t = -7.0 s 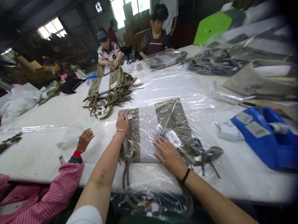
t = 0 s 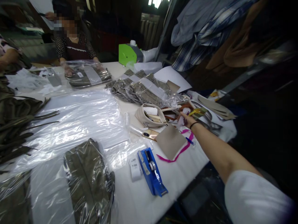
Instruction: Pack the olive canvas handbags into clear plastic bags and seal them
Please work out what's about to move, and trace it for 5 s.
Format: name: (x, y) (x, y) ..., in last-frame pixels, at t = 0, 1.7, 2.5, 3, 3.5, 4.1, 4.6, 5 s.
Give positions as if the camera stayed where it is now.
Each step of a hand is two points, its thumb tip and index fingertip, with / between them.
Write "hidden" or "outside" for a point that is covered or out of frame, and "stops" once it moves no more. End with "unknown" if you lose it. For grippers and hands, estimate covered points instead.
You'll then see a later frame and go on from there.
olive canvas handbag in clear plastic bag: (54, 193) (54, 193) (60, 218) (61, 203) (57, 218) outside (69, 195) (74, 193)
right hand: (181, 112)/(182, 115) (100, 210)/(99, 199) (112, 200)/(118, 177) (52, 221)/(59, 195) outside outside outside outside

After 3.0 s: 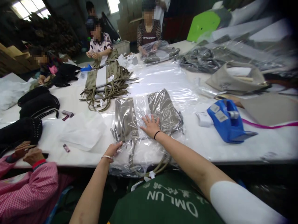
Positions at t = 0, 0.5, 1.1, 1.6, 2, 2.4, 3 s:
olive canvas handbag in clear plastic bag: (143, 121) (146, 122) (146, 123) (147, 120) (149, 121) (147, 120) (153, 122)
left hand: (122, 141)/(121, 148) (132, 164)/(131, 150) (124, 151)/(126, 149) (115, 122)/(116, 119) (122, 117)/(121, 117) (123, 120)/(121, 123) (127, 125)/(129, 120)
right hand: (140, 126)/(142, 117) (141, 143)/(138, 132) (128, 146)/(127, 144) (122, 121)/(123, 123) (125, 119)/(129, 124) (127, 121)/(130, 124) (122, 121)/(117, 116)

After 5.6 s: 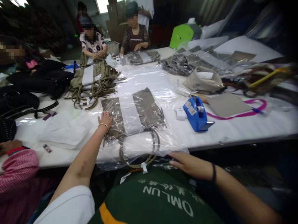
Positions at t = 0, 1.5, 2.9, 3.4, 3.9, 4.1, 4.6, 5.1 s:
olive canvas handbag in clear plastic bag: (131, 118) (133, 118) (134, 107) (139, 112) (136, 110) (134, 113) stops
small white label sticker: hidden hidden hidden (125, 94) (119, 94) (116, 98) (116, 100) (120, 98)
left hand: (112, 117)/(108, 112) (109, 129)/(107, 130) unknown
right hand: (171, 163)/(165, 155) (124, 109)/(125, 104) (156, 92)/(144, 94) (166, 117)/(166, 114) (161, 120)/(162, 119) (169, 134)/(168, 131) (192, 145)/(192, 144) (146, 102)/(148, 96)

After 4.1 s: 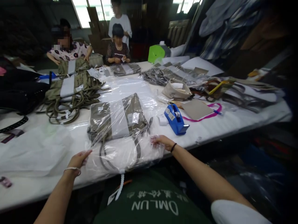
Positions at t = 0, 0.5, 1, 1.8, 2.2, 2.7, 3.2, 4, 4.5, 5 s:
olive canvas handbag in clear plastic bag: (120, 123) (121, 124) (120, 123) (123, 124) (122, 122) (122, 122) (122, 123) (120, 119) (118, 89) (114, 127)
left hand: (93, 150)/(91, 154) (89, 182)/(87, 187) (103, 119)/(99, 114) (108, 113)/(104, 109) (96, 127)/(86, 127) (101, 128)/(98, 130) (97, 133)/(98, 133) (100, 121)/(98, 120) (123, 57)/(121, 65) (147, 135)/(148, 130)
right hand: (154, 141)/(153, 138) (176, 148)/(175, 147) (131, 111)/(132, 104) (134, 104)/(135, 100) (132, 118)/(133, 109) (123, 130)/(122, 122) (122, 131)/(122, 122) (122, 128)/(122, 120) (107, 104)/(106, 109) (153, 122)/(143, 128)

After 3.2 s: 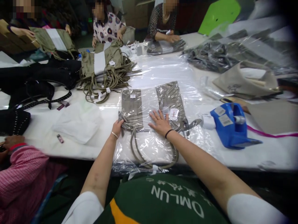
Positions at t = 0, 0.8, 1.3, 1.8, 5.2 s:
olive canvas handbag in clear plastic bag: (150, 114) (149, 111) (163, 74) (145, 120) (138, 117)
left hand: (124, 120)/(124, 119) (129, 109)/(127, 108) (195, 14)/(181, 33) (188, 142)/(187, 133) (121, 121)/(125, 120)
right hand: (149, 124)/(150, 114) (150, 120)/(151, 112) (142, 93)/(138, 97) (195, 124)/(176, 127) (124, 117)/(123, 114)

